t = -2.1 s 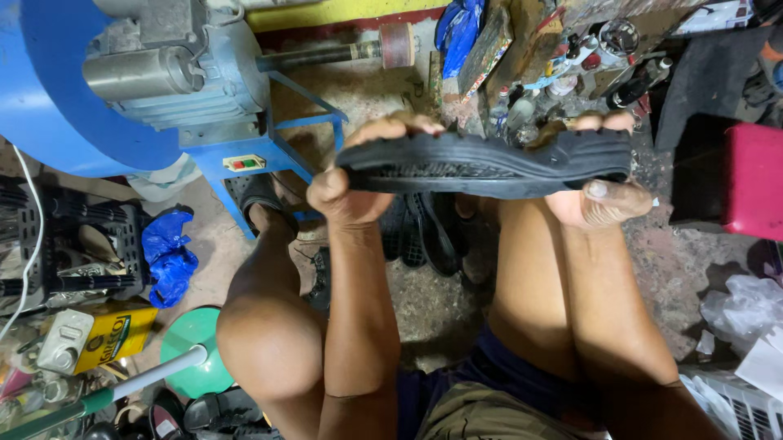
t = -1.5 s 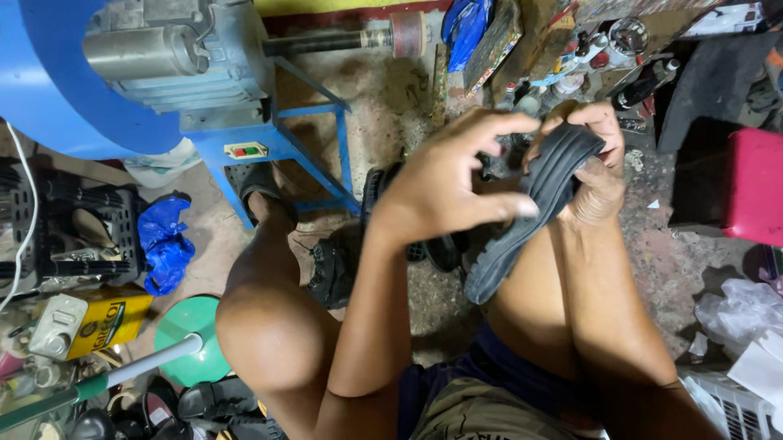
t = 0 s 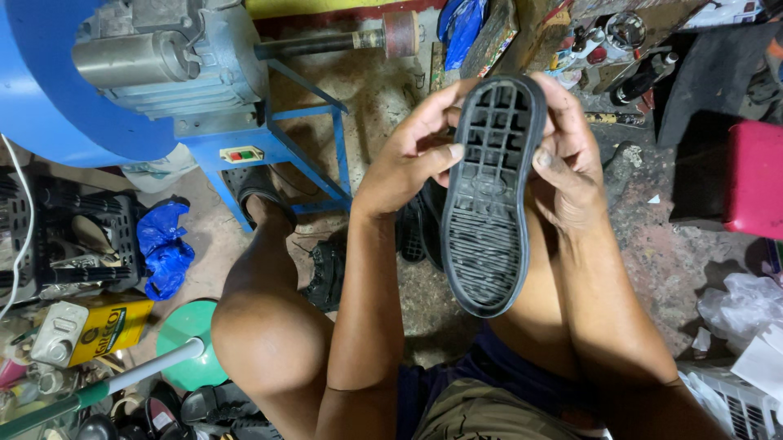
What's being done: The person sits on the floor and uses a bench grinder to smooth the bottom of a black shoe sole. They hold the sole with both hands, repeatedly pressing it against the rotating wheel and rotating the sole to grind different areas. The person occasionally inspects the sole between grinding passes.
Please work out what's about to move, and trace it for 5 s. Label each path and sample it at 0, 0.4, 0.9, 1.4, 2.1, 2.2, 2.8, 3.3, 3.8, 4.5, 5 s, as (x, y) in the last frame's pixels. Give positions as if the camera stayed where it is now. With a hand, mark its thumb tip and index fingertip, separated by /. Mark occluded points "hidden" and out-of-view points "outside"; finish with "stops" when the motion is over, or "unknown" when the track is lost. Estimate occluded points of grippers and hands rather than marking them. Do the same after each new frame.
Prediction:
black rubber shoe sole: (492, 193) (462, 177) (445, 194) (427, 137) (407, 93) (410, 91) (413, 105) (410, 102) (416, 119) (407, 96) (392, 96)
left hand: (463, 152)/(471, 76) (394, 120)/(397, 115) (239, 151)/(255, 157) (316, 137)/(322, 121) (347, 76)/(371, 71) (345, 68)/(369, 69) (350, 76)/(383, 71) (351, 79)/(382, 68) (361, 91)/(392, 84) (347, 77)/(372, 64) (327, 91)/(351, 70)
right hand: (537, 156)/(538, 86) (478, 172)/(468, 142) (458, 185)/(447, 160) (438, 129)/(433, 132) (412, 80)/(407, 88) (413, 77)/(410, 84) (418, 96)/(410, 86) (413, 92)/(406, 86) (420, 112)/(412, 96) (415, 81)/(415, 80) (446, 98)/(445, 86)

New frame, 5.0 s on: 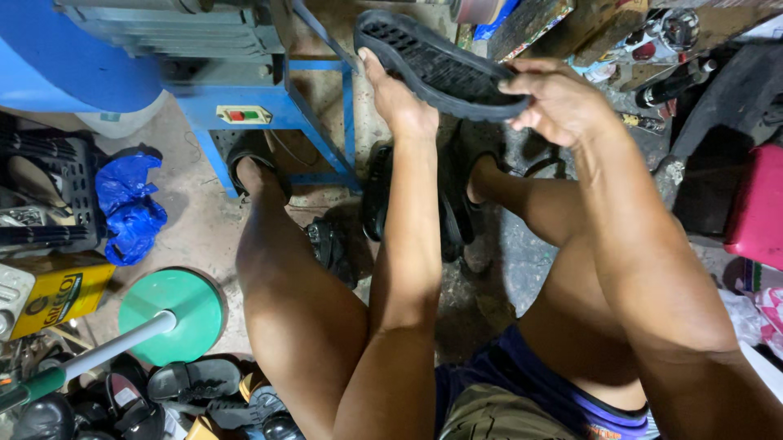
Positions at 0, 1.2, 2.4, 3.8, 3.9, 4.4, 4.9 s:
black rubber shoe sole: (440, 70) (438, 45) (456, 62) (454, 85) (449, 90) (461, 63) (475, 89)
left hand: (361, 51)/(392, 28) (390, 38)/(419, 22) (405, 53)/(439, 45) (406, 64)/(438, 58) (390, 64)/(428, 60) (390, 29)/(426, 18) (405, 47)/(445, 39)
right hand: (509, 84)/(505, 68) (482, 51)/(475, 56) (492, 71)/(492, 77) (477, 86)/(466, 66) (474, 90)/(459, 72) (483, 63)/(470, 46) (500, 90)/(482, 66)

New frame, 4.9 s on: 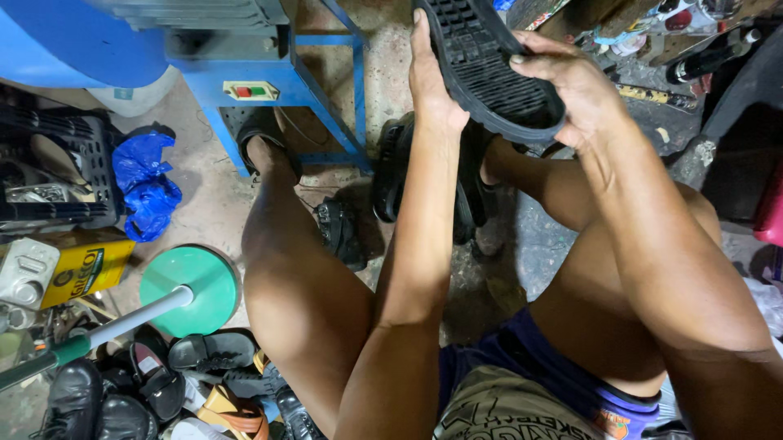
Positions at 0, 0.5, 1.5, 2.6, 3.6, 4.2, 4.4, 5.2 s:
black rubber shoe sole: (489, 64) (482, 78) (481, 73) (431, 105) (430, 72) (413, 59) (404, 65) (419, 67)
left hand: (416, 18)/(459, 9) (415, 22)/(458, 16) (420, 8)/(459, 13) (457, 78)/(454, 51) (466, 59)/(464, 50) (464, 37)/(463, 26) (462, 42)/(459, 32) (472, 48)/(469, 61)
right hand: (516, 64)/(497, 38) (490, 65)/(476, 58) (489, 53)/(475, 43) (487, 47)/(467, 47) (480, 9)/(470, 26) outside/(442, 3) (476, 8)/(458, 1) (488, 10)/(454, 16)

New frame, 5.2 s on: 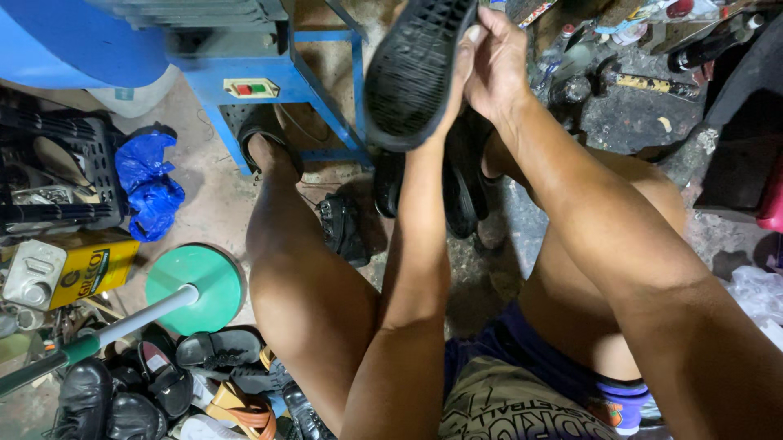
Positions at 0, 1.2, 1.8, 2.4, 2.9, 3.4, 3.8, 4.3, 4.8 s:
black rubber shoe sole: (418, 61) (413, 68) (402, 61) (386, 39) (401, 34) (417, 6) outside (424, 8) (437, 3)
left hand: (471, 41)/(469, 54) (474, 42)/(472, 41) (463, 58)/(464, 58) (437, 36)/(440, 23) (448, 42)/(454, 31) (428, 17)/(455, 28) (416, 6)/(449, 26) (423, 17)/(455, 22) outside/(423, 21)
right hand: (487, 2)/(453, 8) (493, 15)/outside (486, 44)/(488, 20) (469, 29)/(477, 12) (483, 42)/(494, 19) (458, 35)/(473, 17) (448, 19)/outside (451, 40)/(470, 16) (421, 1)/outside

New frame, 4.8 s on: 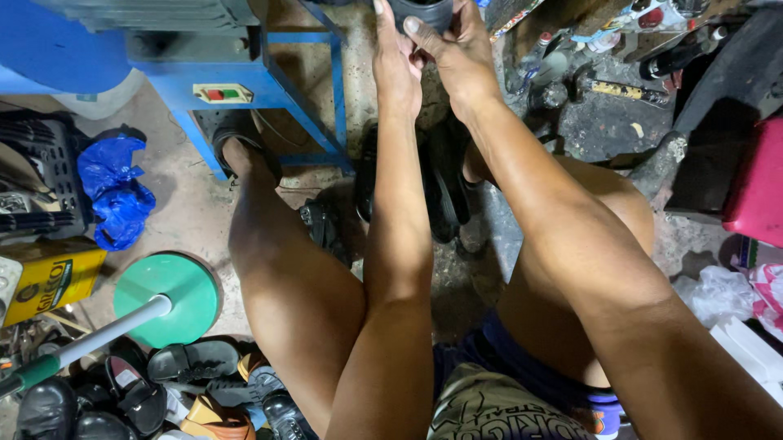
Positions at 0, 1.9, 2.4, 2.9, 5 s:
black rubber shoe sole: (416, 10) (427, 32) (443, 37) (458, 55) (463, 65)
left hand: (375, 3)/(402, 27) (365, 1)/outside outside (393, 20)/(423, 19) unknown
right hand: (399, 9)/outside (473, 22)/(456, 32) (484, 27)/(465, 34) (488, 34)/(476, 39) (490, 37)/(480, 47)

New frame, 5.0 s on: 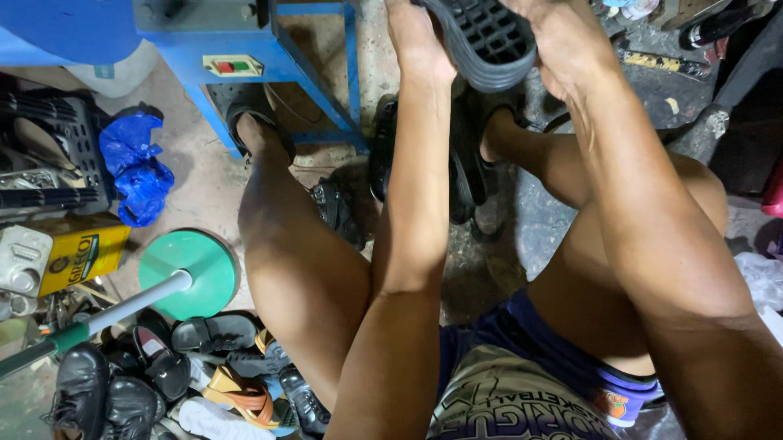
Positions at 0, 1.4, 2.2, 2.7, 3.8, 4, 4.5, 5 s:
black rubber shoe sole: (481, 29) (485, 18) (493, 36) (487, 34) (502, 58) (509, 61) (473, 99) (461, 106)

